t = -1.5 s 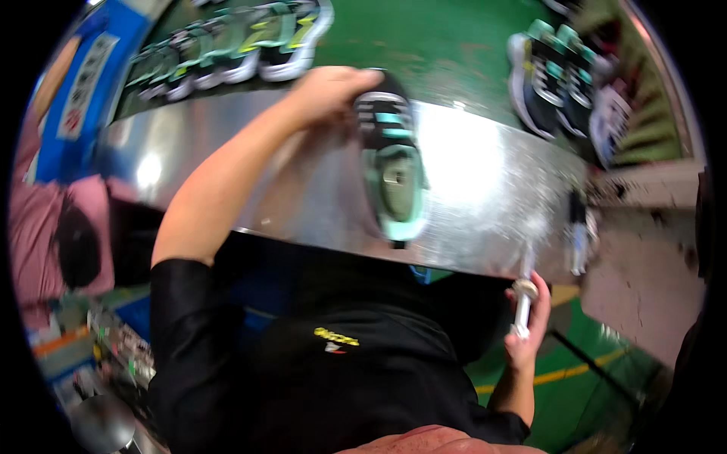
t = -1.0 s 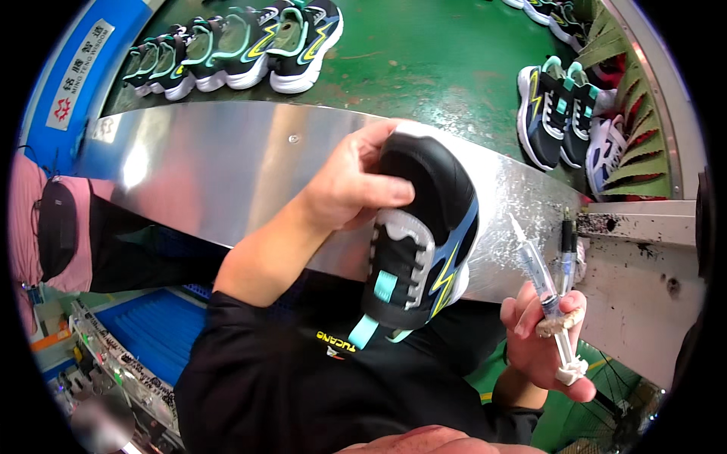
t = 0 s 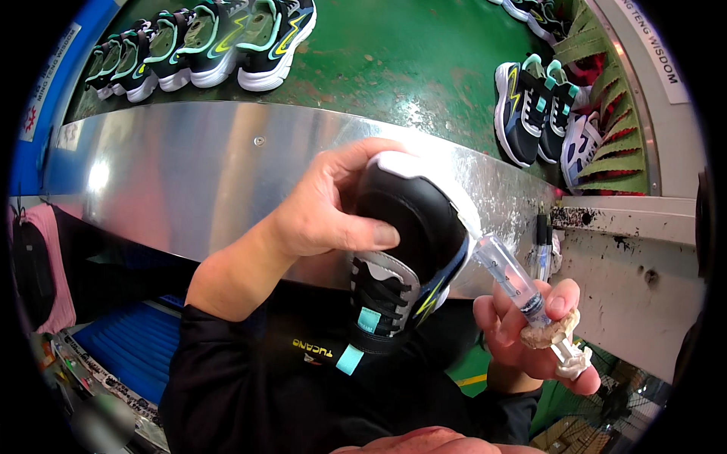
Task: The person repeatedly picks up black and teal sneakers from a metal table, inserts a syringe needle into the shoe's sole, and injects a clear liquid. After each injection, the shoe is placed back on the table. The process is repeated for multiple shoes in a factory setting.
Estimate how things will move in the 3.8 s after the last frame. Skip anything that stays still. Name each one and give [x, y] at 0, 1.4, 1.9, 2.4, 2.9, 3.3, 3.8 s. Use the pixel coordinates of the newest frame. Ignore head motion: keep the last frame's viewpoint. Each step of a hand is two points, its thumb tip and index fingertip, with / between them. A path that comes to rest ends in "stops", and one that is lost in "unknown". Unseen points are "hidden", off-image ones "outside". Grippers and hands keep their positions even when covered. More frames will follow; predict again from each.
clear syringe with padded plunger: [528, 302] [464, 330] [456, 339] [440, 329] [424, 321] [425, 325] [426, 346]
black and teal sneaker: [409, 250] [392, 229] [346, 225] [329, 233] [316, 253] [346, 269] [352, 271]
left hand: [390, 242]/[417, 160] [332, 134]/[358, 126] [297, 115]/[307, 101] [238, 155]/[268, 156] [229, 292]/[238, 255] [304, 344]/[308, 291] [331, 360]/[355, 305]
right hand: [593, 389]/[560, 302] [522, 396]/[480, 338] [506, 402]/[469, 347] [472, 404]/[449, 338] [438, 400]/[431, 330] [440, 411]/[433, 335] [452, 430]/[434, 355]

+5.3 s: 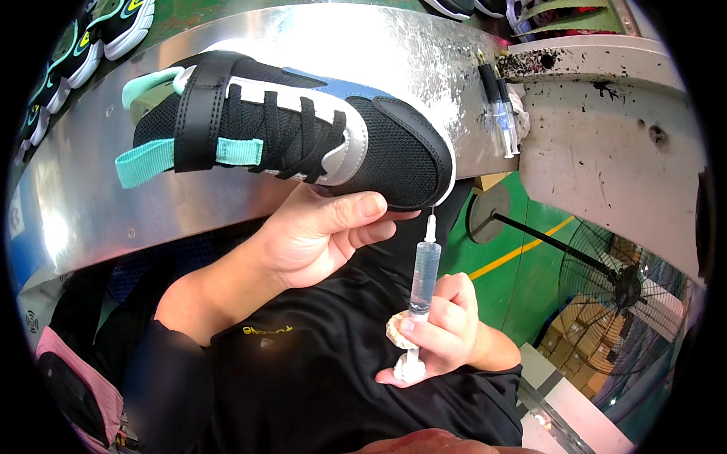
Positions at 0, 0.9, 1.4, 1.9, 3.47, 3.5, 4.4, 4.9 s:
clear syringe with padded plunger: [420, 301] [422, 115] [427, 121] [430, 137] [477, 143] [476, 143] [429, 154] [394, 170]
black and teal sneaker: [295, 131] outside outside stops
black and teal sneaker: [123, 23] [123, 23] [123, 23] [152, 11] [200, 138] [198, 140] [212, 133] [211, 121]
left hand: [368, 197]/[398, 167] outside [155, 30]/[123, 24] [143, 23]/outside [153, 156]/[196, 28] [155, 160]/[196, 29] [151, 108]/[178, 8] [144, 70]/[189, 16]
right hand: [387, 364]/[404, 318] [372, 186]/[425, 116] [375, 197]/[425, 117] [415, 185]/[439, 111] unknown

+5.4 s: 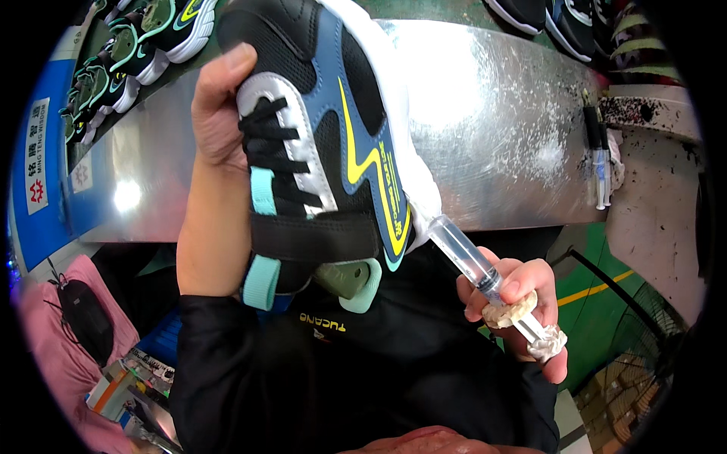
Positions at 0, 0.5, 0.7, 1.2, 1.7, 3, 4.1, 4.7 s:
clear syringe with padded plunger: [485, 279] [476, 291] [467, 286] [427, 266] [429, 275] [526, 388] [514, 361] [522, 184]
black and teal sneaker: [329, 148] [317, 157] [302, 164] [282, 186] [316, 218] [378, 212] [386, 181] [294, 197]
left hand: [231, 62]/[259, 44] [220, 56]/[247, 46] [194, 86]/[224, 77] [196, 232]/[195, 193] [284, 309]/[294, 242] [422, 286]/[455, 259] [446, 269]/[479, 232] [282, 300]/[311, 243]
right hand: [560, 386]/[512, 292] [542, 382]/[490, 300] [532, 380]/[480, 297] [459, 381]/[432, 278] [453, 392]/[438, 290] outside/[522, 414] [444, 406]/[491, 381] [464, 254]/[521, 183]

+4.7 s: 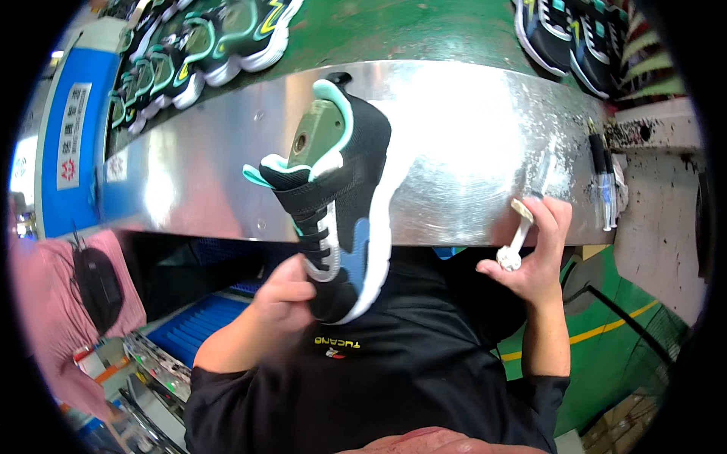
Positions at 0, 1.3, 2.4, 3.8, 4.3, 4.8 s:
clear syringe with padded plunger: [530, 202] [523, 189] [559, 253] [541, 230] [515, 233] [495, 263]
black and teal sneaker: [338, 199] [518, 21] stops
black and teal sneaker: [259, 32] [271, 12] [399, 138] [352, 153] [359, 142] [366, 149]
left hand: [313, 290]/[345, 247] [263, 23]/[244, 6] [376, 53]/[390, 31] [330, 138]/[357, 59] [321, 99]/[348, 53] [297, 73]/[346, 42]
right hand: [479, 265]/[529, 200] [477, 251]/[523, 192] [536, 359]/[559, 248] [639, 391]/[574, 243] [600, 362]/[531, 240] [563, 374]/[514, 274]

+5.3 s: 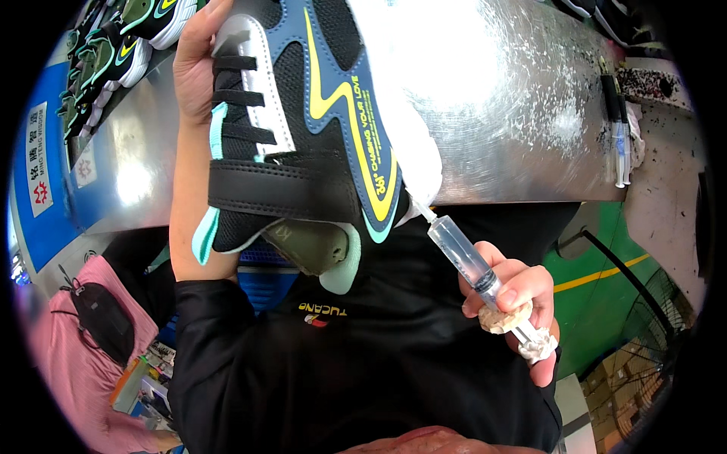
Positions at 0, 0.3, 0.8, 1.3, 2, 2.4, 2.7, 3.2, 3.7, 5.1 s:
clear syringe with padded plunger: [483, 280] [476, 280] [436, 255] [422, 248] [413, 295] [478, 361] [518, 388] [514, 354] [494, 331] [473, 263]
black and teal sneaker: [312, 136] [303, 128] [268, 159] [292, 184] [289, 185] [312, 187] [339, 184] [383, 157] [379, 128] [346, 180]
left hand: outside [193, 20]/[232, 5] [159, 156]/[179, 133] [248, 280]/[257, 211] [305, 301]/[333, 238] [359, 306]/[387, 275] [401, 277]/[439, 254] [458, 233]/[490, 199] [476, 217]/[514, 184] [393, 292]/[429, 294]
right hand: [548, 391]/[500, 302] [533, 387]/[489, 298] [468, 372]/[438, 274] [441, 369]/[424, 268] [452, 422]/[413, 322] outside/[475, 392] outside/[512, 426] [451, 436]/[489, 377] [439, 376]/[469, 345] [579, 440]/[485, 279]

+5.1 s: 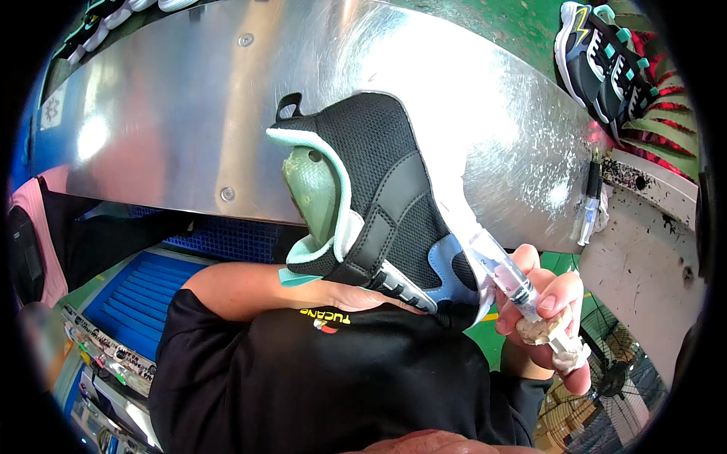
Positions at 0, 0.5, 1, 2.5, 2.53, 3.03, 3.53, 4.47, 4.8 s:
clear syringe with padded plunger: [523, 295] [509, 292] [517, 305] [557, 204] [557, 203] [551, 223] [557, 247] [639, 298] [637, 288]
black and teal sneaker: [386, 204] [385, 205] [378, 205] [567, 21] stops
black and teal sneaker: outside outside outside outside outside outside [370, 72] [458, 183] [462, 196]
left hand: [415, 312]/[442, 315] [410, 313]/[441, 314] [414, 319]/[445, 319] outside outside outside [302, 48]/outside [457, 155]/[487, 28] [459, 213]/[507, 51]
right hand: [586, 396]/[543, 305] [577, 403]/[525, 306] [584, 409]/[532, 320] [503, 255]/[556, 203] [501, 256]/[555, 203] [513, 289]/[548, 220] [533, 314]/[556, 237] unknown

